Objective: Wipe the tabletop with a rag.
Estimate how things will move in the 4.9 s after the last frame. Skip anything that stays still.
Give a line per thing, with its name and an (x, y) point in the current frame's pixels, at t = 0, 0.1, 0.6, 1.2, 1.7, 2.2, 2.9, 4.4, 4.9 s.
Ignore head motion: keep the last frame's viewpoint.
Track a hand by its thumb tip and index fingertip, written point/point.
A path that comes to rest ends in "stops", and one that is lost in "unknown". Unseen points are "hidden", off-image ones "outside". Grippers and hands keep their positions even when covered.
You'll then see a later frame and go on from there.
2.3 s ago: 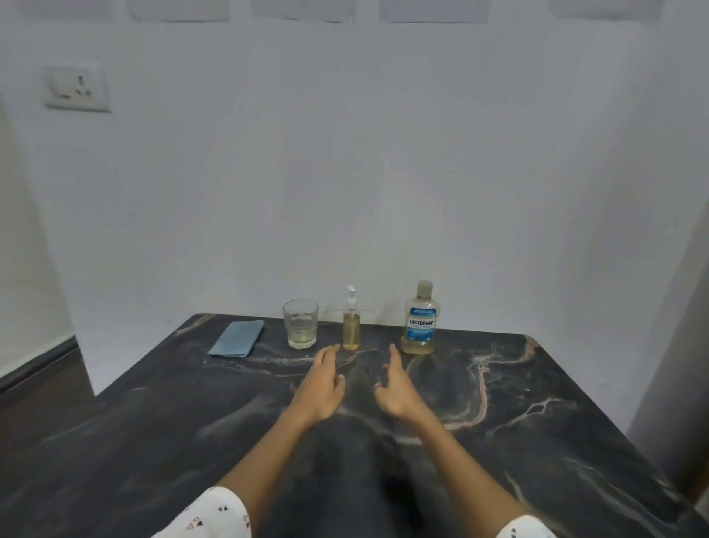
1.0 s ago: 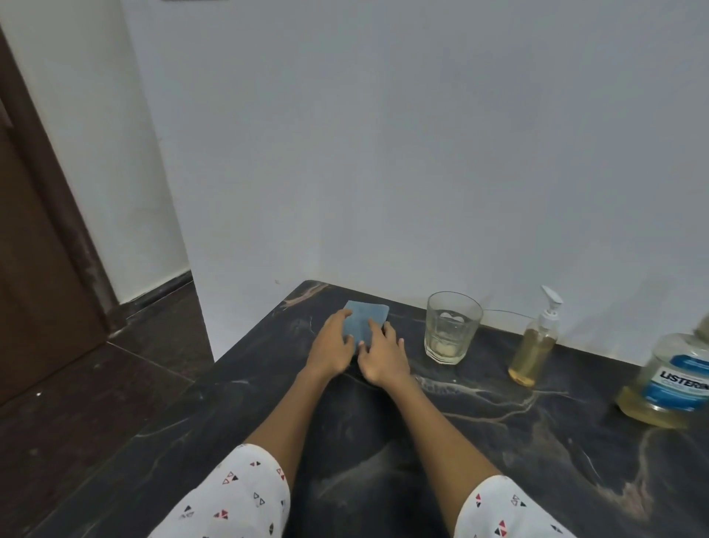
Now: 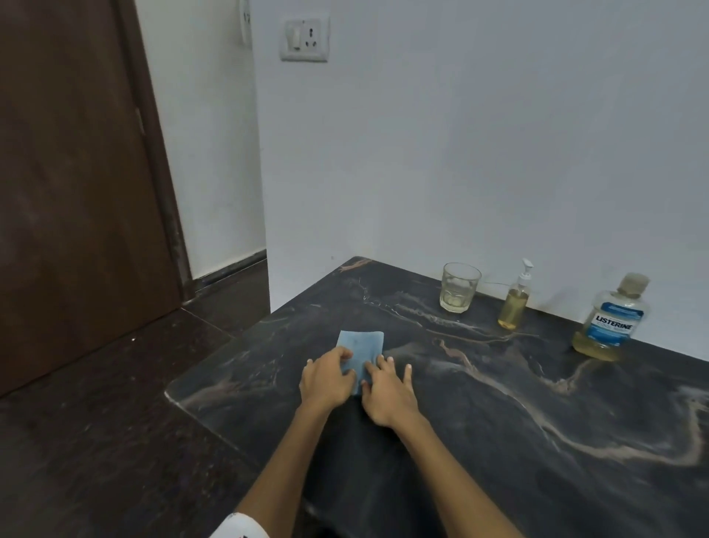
blue folded cloth: (359, 355) (356, 368) (342, 378) (286, 380) (253, 379) (251, 351) (219, 361) (275, 418) (285, 376)
left hand: (349, 367)/(348, 349) (346, 381)/(344, 362) (321, 404)/(325, 382) (224, 385)/(226, 368) (210, 377)/(213, 363) (201, 373)/(194, 356) (191, 374)/(177, 363) (237, 405)/(221, 390) (261, 410)/(243, 398)
right hand: (365, 374)/(366, 357) (362, 388)/(364, 367) (337, 375)/(351, 351) (264, 417)/(271, 371) (230, 417)/(234, 377) (237, 373)/(236, 348) (209, 386)/(202, 360) (259, 462)/(242, 426) (273, 398)/(275, 364)

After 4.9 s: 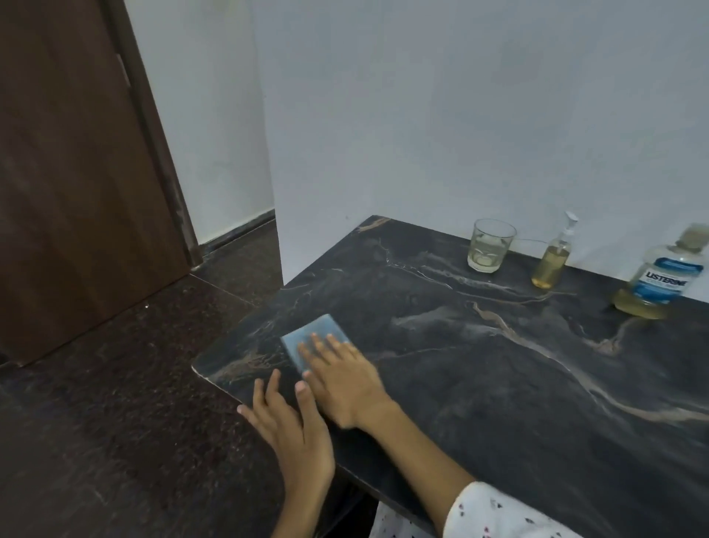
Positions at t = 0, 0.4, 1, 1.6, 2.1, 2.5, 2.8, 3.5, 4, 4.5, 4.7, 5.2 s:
blue folded cloth: (317, 347) (409, 399) (427, 424) (409, 435) (407, 338) (484, 467) (514, 376) (570, 433) (701, 529) outside outside outside
left hand: (298, 384)/(275, 371) (323, 395)/(298, 380) (375, 401)/(337, 380) (376, 407)/(345, 388) (393, 414)/(363, 390) (423, 418)/(391, 392) (445, 426)/(414, 396) (498, 443)/(468, 409) (535, 459)/(499, 414) (617, 485)/(582, 438) (666, 508)/(611, 450) outside
right hand: (306, 370)/(304, 334) (400, 430)/(394, 380) (422, 464)/(407, 417) (405, 495)/(385, 445) (393, 353)/(392, 326) (485, 523)/(460, 464) (501, 390)/(496, 358) (537, 430)/(533, 387) outside/(648, 487) outside outside outside

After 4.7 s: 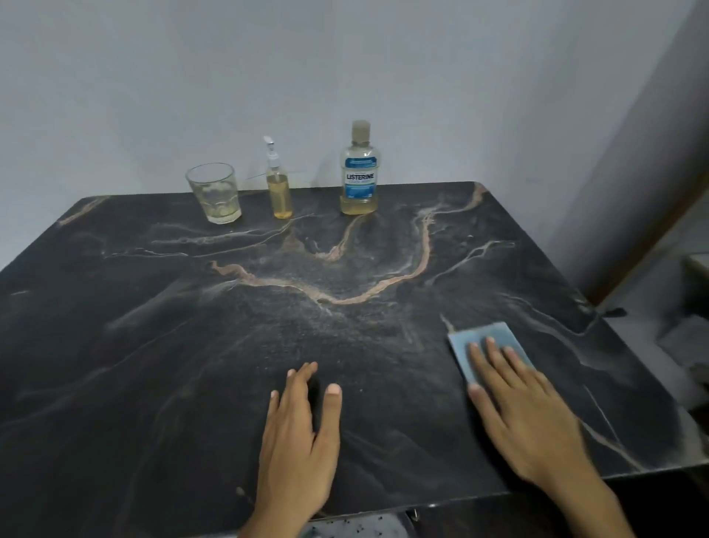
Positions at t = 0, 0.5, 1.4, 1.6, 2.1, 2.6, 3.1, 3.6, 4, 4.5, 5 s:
blue folded cloth: (493, 361) (549, 397) (595, 383) (635, 404) (462, 368) (461, 276) (449, 269) (367, 349) (215, 336) (271, 283) (192, 341)
left hand: (330, 386)/(313, 353) (406, 382)/(384, 346) (482, 380)/(467, 337) (481, 382)/(470, 341) (411, 349)/(401, 310) (342, 336)/(332, 304) (312, 333)/(304, 300) (213, 343)/(200, 312) (159, 360)/(141, 329) (103, 370)/(84, 340) (42, 387)/(8, 359)
right hand: (472, 375)/(472, 331) (544, 425)/(523, 373) (572, 402)/(557, 354) (639, 434)/(610, 380) (453, 386)/(429, 346) (455, 291)/(447, 261) (442, 285)/(433, 258) (363, 372)/(340, 340) (205, 354)/(187, 334) (262, 287)/(258, 258) (182, 354)/(167, 316)

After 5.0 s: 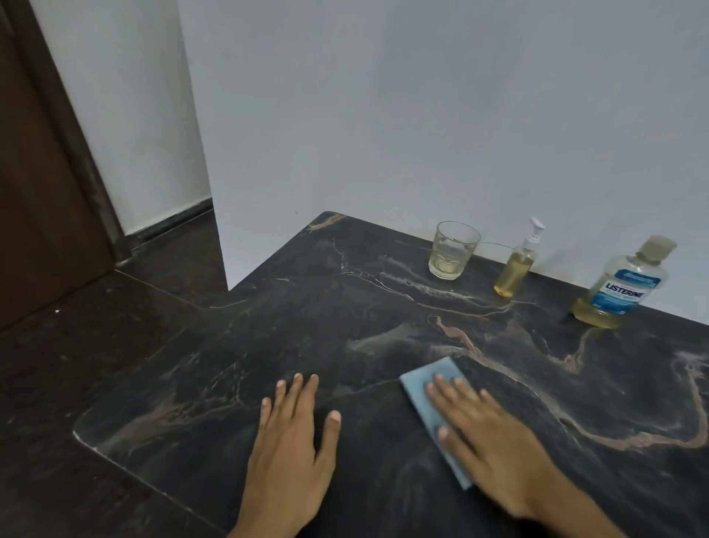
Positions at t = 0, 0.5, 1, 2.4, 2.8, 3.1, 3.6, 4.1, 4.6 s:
blue folded cloth: (449, 413) (327, 398) (295, 322) (249, 293) (342, 271) (277, 281) (364, 281) (470, 315) (574, 370)
left hand: (328, 396)/(305, 353) (286, 383)/(254, 347) (275, 364)/(244, 334) (265, 321)/(224, 303) (288, 324)/(249, 301) (295, 319)/(258, 299) (352, 338)/(313, 307) (441, 363)/(403, 325) (482, 375)/(444, 336)
right hand: (437, 421)/(427, 373) (324, 425)/(311, 388) (285, 328)/(281, 299) (245, 304)/(236, 278) (340, 277)/(333, 256) (274, 284)/(262, 266) (353, 284)/(344, 269) (459, 313)/(445, 293) (569, 374)/(544, 350)

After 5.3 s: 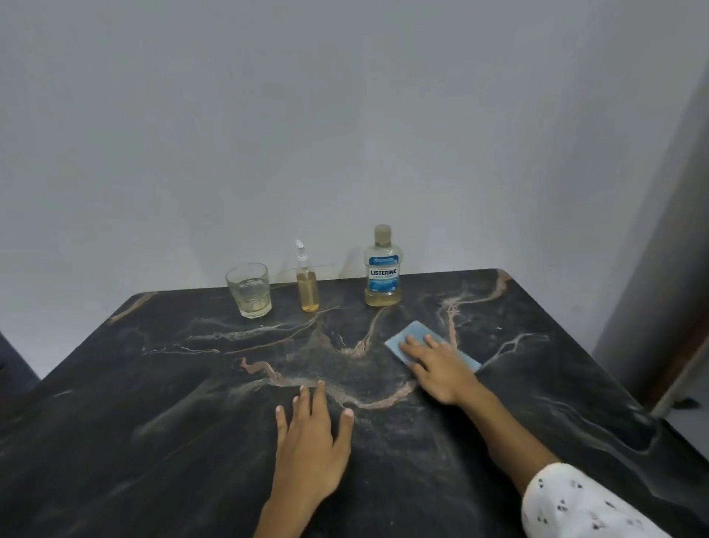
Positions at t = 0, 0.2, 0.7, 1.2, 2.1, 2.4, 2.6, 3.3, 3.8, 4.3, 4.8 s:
blue folded cloth: (427, 351) (421, 415) (480, 365) (556, 347) (498, 286) (441, 307) (495, 308) (434, 315) (369, 320) (416, 314) (457, 333)
Listerine mouthwash bottle: (382, 270) (382, 270) (382, 270) (382, 270) (382, 270) (382, 270) (382, 270) (365, 237) (362, 239) (383, 256) (387, 270)
left hand: (344, 399)/(314, 369) (359, 398)/(330, 365) (414, 380)/(392, 343) (431, 360)/(412, 325) (395, 301)/(369, 279) (391, 294)/(354, 269) (391, 292)/(350, 261) (363, 249)/(355, 234) (361, 253)/(352, 237) (381, 269)/(376, 257) (384, 282)/(380, 268)
right hand: (409, 356)/(398, 333) (414, 436)/(389, 404) (468, 378)/(451, 351) (545, 352)/(545, 325) (486, 288)/(490, 275) (437, 319)/(426, 301) (488, 312)/(484, 291) (432, 323)/(421, 302) (368, 334)/(351, 317) (410, 320)/(394, 302) (457, 341)/(434, 331)

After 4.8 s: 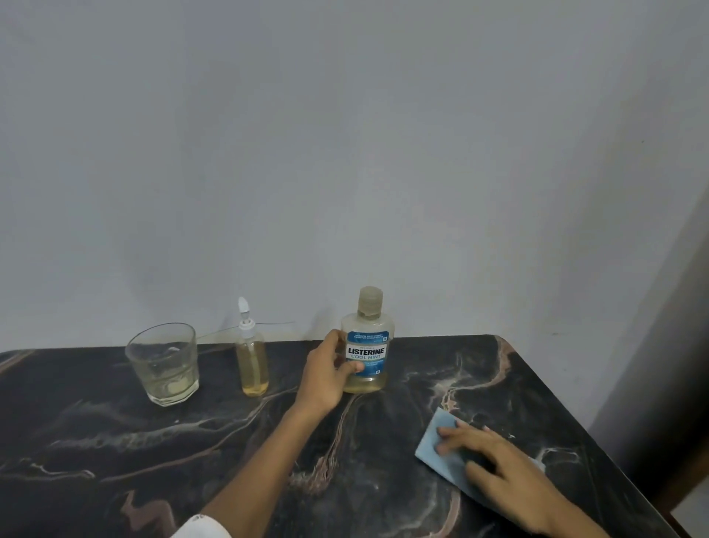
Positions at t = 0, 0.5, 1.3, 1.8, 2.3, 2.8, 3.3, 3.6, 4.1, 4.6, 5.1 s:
blue folded cloth: (463, 455) (378, 511) (288, 364) (287, 375) (271, 403) (255, 456) (311, 482) (398, 451) (347, 512) outside (176, 475)
small pump bottle of yellow liquid: (251, 356) (251, 356) (224, 297) (197, 295) (193, 301) (199, 321) (247, 356) (267, 361) stops
left hand: (360, 360)/(356, 340) (293, 366)/(261, 353) (246, 289)/(229, 280) (221, 287)/(205, 274) (215, 293)/(199, 278) (222, 316)/(208, 297) (266, 356)/(256, 341) (285, 361)/(274, 345) (270, 383)/(242, 343) (173, 394)/(118, 374) (185, 357)/(138, 324)
right hand: (462, 465)/(430, 451) outside/(334, 514) (264, 367)/(276, 343) (266, 377)/(275, 350) (253, 407)/(261, 373) (225, 473)/(216, 428) (279, 496)/(275, 482) (361, 439)/(376, 395) (327, 523)/(324, 483) outside/(273, 475) (130, 528)/(156, 498)

